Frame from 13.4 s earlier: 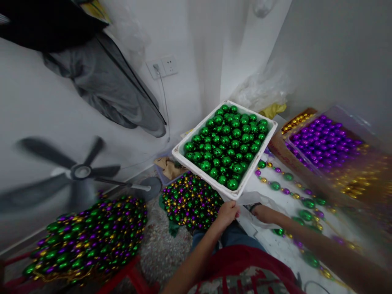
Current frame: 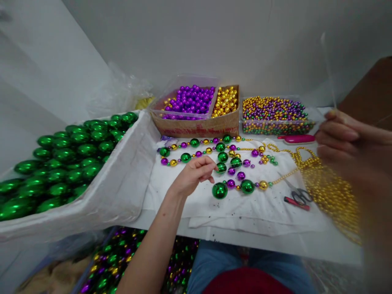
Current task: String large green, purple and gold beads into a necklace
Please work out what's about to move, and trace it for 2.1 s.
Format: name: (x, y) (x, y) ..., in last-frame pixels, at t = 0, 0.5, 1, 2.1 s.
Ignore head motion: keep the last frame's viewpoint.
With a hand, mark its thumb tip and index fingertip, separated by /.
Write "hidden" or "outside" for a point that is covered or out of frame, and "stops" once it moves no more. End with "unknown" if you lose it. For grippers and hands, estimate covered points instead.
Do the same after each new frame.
long beading needle: (330, 78) (347, 120) (359, 148) (265, 196)
left hand: (217, 166)/(215, 170) (225, 190)/(224, 192) (253, 175)/(256, 176) (247, 170)/(249, 168)

